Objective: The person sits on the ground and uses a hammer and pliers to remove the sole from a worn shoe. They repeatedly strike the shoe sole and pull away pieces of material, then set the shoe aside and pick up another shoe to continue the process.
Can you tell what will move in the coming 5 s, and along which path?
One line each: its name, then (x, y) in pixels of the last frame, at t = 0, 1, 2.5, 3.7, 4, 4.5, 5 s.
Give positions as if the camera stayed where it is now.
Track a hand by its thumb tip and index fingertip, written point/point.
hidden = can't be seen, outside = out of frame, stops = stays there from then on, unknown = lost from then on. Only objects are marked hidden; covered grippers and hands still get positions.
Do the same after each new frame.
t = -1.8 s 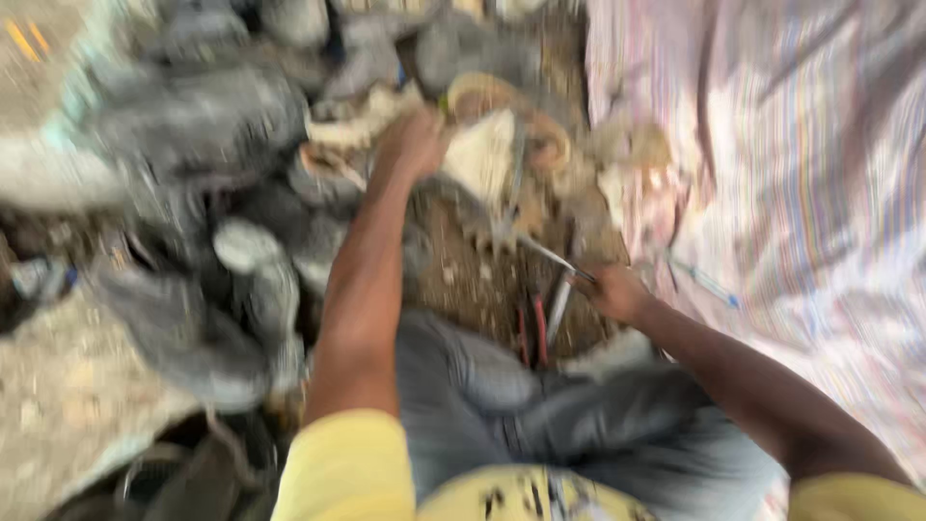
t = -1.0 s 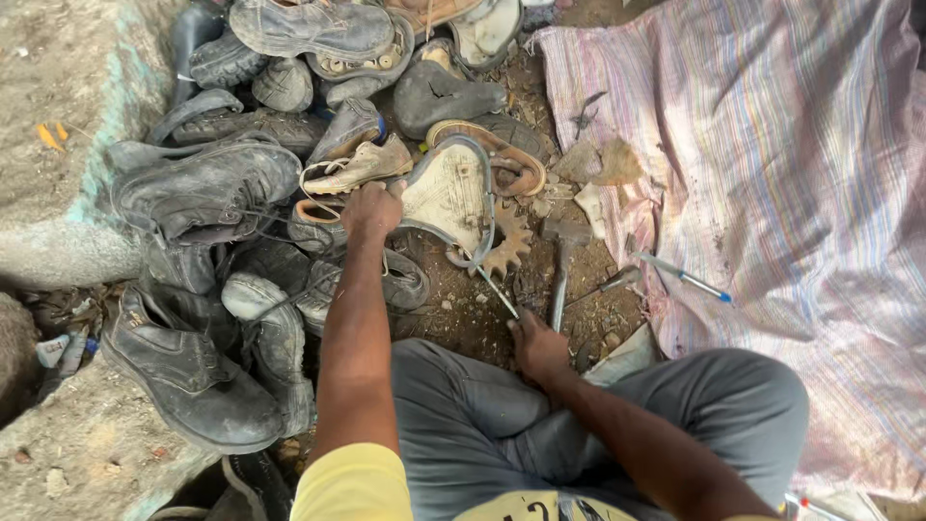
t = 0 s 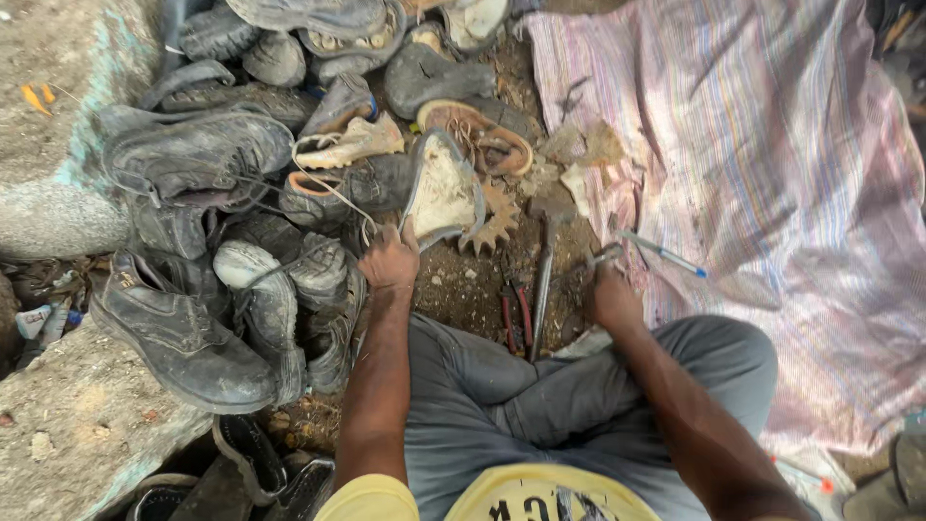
grey bicycle saddle cover with cream foam: (441, 191) (459, 151) (475, 169) (465, 186) (472, 186) (468, 184) (464, 179)
screwdriver with blue-green handle: (593, 268) (558, 243) stops
left hand: (410, 221)/(395, 240) (463, 139)/(421, 106) (472, 136)/(450, 144) (432, 163)/(423, 166) (435, 164)/(428, 165) (433, 165)/(427, 172) (429, 150)/(420, 156)
right hand: (590, 280)/(592, 268) (478, 223)/(470, 216) (505, 219)/(493, 212) (500, 172)/(506, 188) (505, 168)/(512, 187) (490, 211)/(514, 223) (510, 203)/(511, 220)

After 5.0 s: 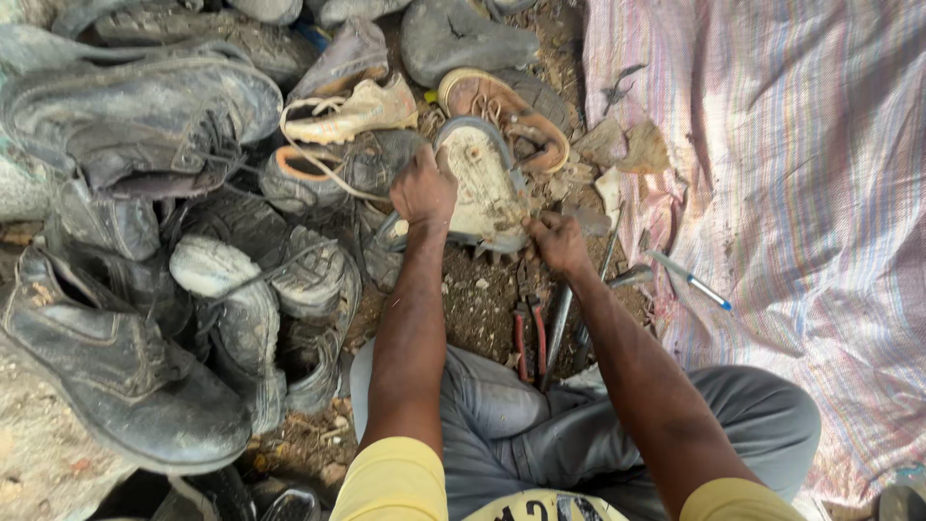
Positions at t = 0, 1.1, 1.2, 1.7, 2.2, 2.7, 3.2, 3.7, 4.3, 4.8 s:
grey bicycle saddle cover with cream foam: (479, 188) (481, 201) (486, 197) (496, 189) (486, 171) (498, 243) (525, 192) (542, 196) (492, 229) (498, 215)
left hand: (442, 148)/(430, 154) (496, 257)/(484, 233) (514, 275)/(496, 219) (495, 260)/(493, 241) (502, 249)/(494, 229) (473, 189)/(471, 183) (535, 117)/(533, 106) (564, 119)/(562, 113) (497, 167)/(487, 171) (461, 234)/(412, 211)
right hand: (528, 222)/(526, 241) (521, 264)/(530, 246) (525, 266)/(531, 252) (513, 269)/(518, 258) (517, 249)/(518, 237) (487, 216)/(514, 214) (551, 107)/(561, 158) (592, 177)/(558, 164) (514, 264)/(528, 255) (544, 283)/(530, 269)

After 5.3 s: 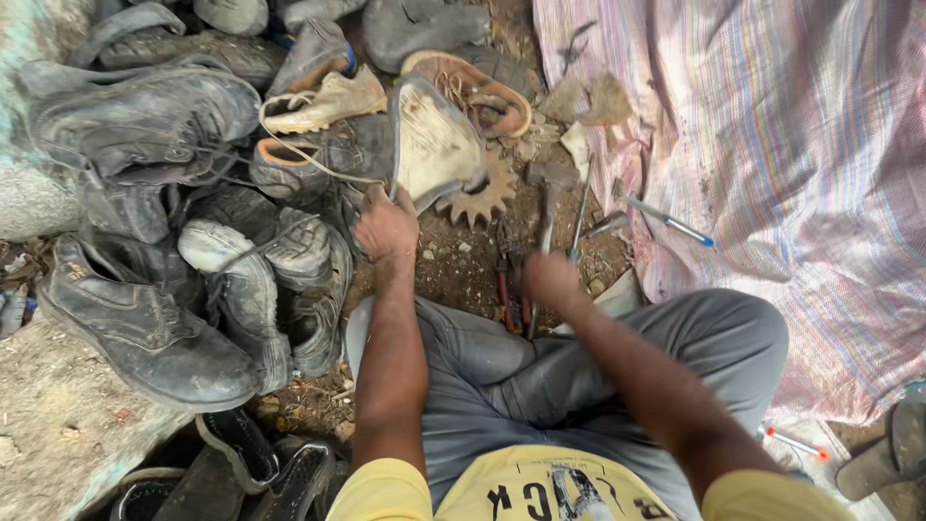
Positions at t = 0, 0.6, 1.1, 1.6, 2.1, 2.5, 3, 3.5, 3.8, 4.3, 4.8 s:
grey bicycle saddle cover with cream foam: (433, 148) (462, 160) (461, 132) (462, 127) (497, 138) (478, 114) (449, 108) (439, 133) (434, 129) (441, 147) (423, 142)
red-handled pliers: (508, 287) (499, 263) (522, 237) (525, 197) (527, 177) (541, 173) (544, 180) (531, 215) (533, 216) (522, 184) (535, 193)
left hand: (401, 188)/(379, 191) (430, 200)/(419, 183) (428, 181)/(420, 163) (438, 172)/(427, 157) (459, 173)/(454, 162) (435, 142)/(434, 126) (407, 128)/(398, 130) (401, 137)/(381, 156) (397, 129)/(378, 169) (413, 173)/(426, 193) (402, 182)/(392, 195)
right hand: (517, 280)/(535, 270) (495, 300)/(498, 298) (525, 284)/(511, 240) (533, 226)/(529, 212) (532, 199)/(532, 196) (548, 198)/(548, 184) (558, 194)/(555, 183) (544, 231)/(541, 223) (549, 231)/(547, 222) (512, 220)/(517, 202) (522, 237)/(524, 220)

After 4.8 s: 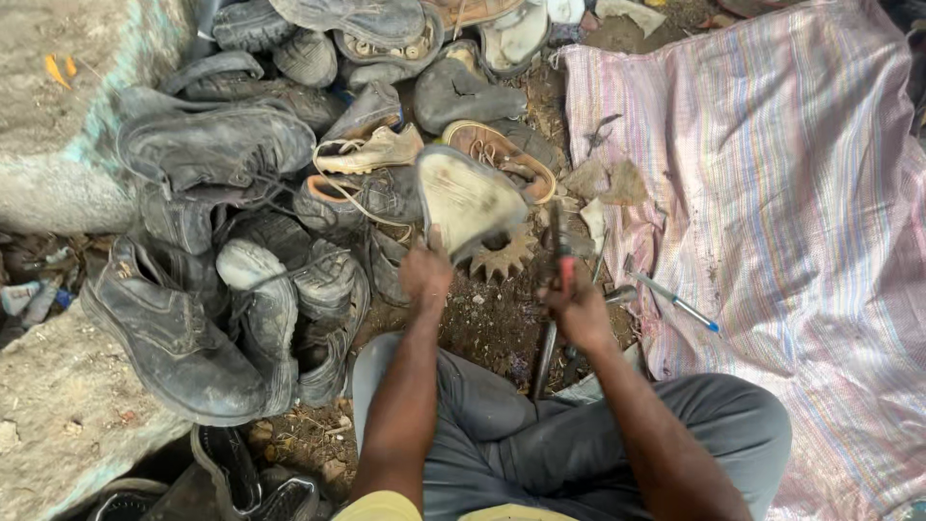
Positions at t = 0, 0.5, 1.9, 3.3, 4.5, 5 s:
grey bicycle saddle cover with cream foam: (463, 200) (488, 203) (488, 178) (469, 209) (468, 204) (478, 209)
red-handled pliers: (563, 260) (559, 273) (548, 264) (541, 310) (559, 319) (556, 358)
left hand: (439, 233)/(427, 243) (458, 234)/(442, 243) (453, 193)/(444, 215) (511, 263)/(503, 246) (500, 245)/(495, 238) (514, 246)/(503, 248)
right hand: (547, 300)/(550, 284) (550, 308)/(549, 295) (548, 288)/(558, 286) (540, 322)/(548, 314) (555, 341)/(556, 334) (540, 270)/(547, 272)

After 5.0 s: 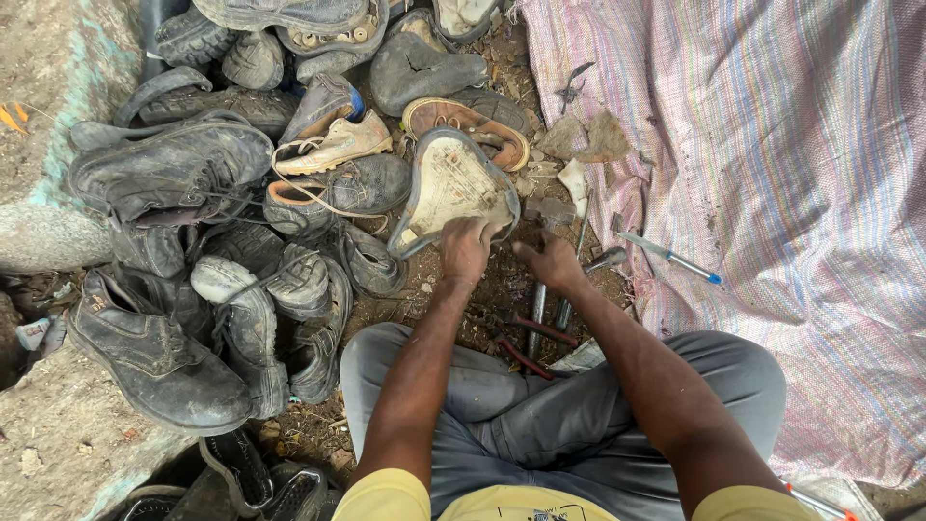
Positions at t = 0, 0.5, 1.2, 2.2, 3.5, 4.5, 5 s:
grey bicycle saddle cover with cream foam: (453, 192) (458, 225) (467, 269) (464, 309) (432, 217) (448, 205) (443, 205)
red-handled pliers: (524, 339) (524, 339) (524, 339) (524, 339) (518, 346) (417, 233) (422, 228)
left hand: (495, 225)/(485, 228) (460, 234)/(438, 213) (474, 217)/(472, 213) (478, 236)/(467, 234) (372, 197)/(361, 199) (408, 183)/(397, 177) (412, 183)/(397, 177)
right hand: (520, 247)/(531, 247) (518, 232)/(528, 217) (512, 231)/(518, 213) (482, 266)/(488, 241) (517, 339)/(535, 334) (461, 266)/(456, 251) (467, 257)/(463, 243)

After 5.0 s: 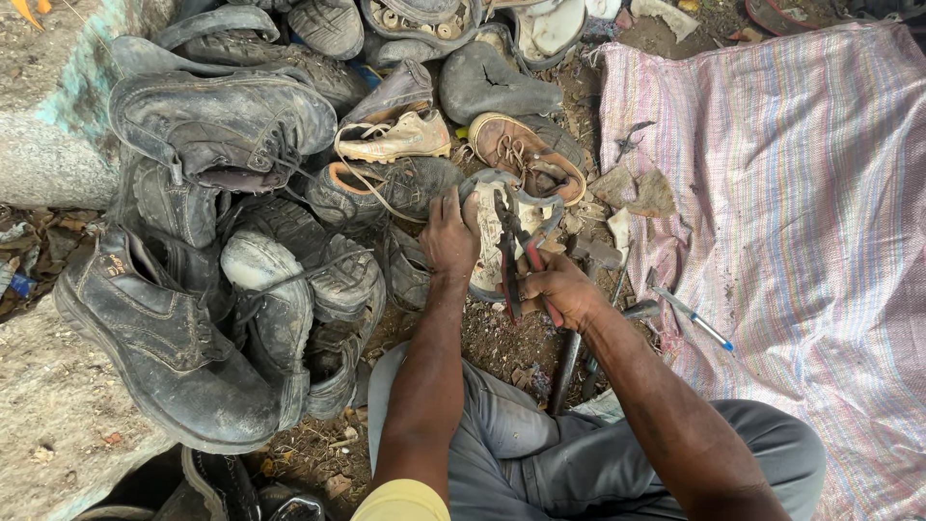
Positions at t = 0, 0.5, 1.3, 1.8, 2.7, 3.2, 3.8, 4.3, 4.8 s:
grey bicycle saddle cover with cream foam: (499, 229) (507, 233) (511, 245) (521, 253) (492, 256) (483, 254) (474, 254) (463, 265) (463, 268)
red-handled pliers: (517, 258) (520, 250) (569, 257) (499, 288) (476, 282) (461, 286) (473, 299) (502, 360) (527, 360)
left hand: (472, 199)/(453, 187) (483, 198)/(464, 183) (507, 212)/(491, 191) (495, 219)/(482, 199) (449, 203)/(432, 221) (454, 170)/(439, 190) (444, 175)/(434, 176) (442, 173)/(430, 184) (442, 180)/(424, 170)
right hand: (525, 291)/(521, 274) (527, 283)/(524, 261) (567, 256)/(555, 259) (490, 294)/(494, 301) (481, 318)/(473, 309) (457, 306)/(459, 302) (477, 324)/(480, 313) (512, 401)/(517, 375) (530, 395)/(537, 391)

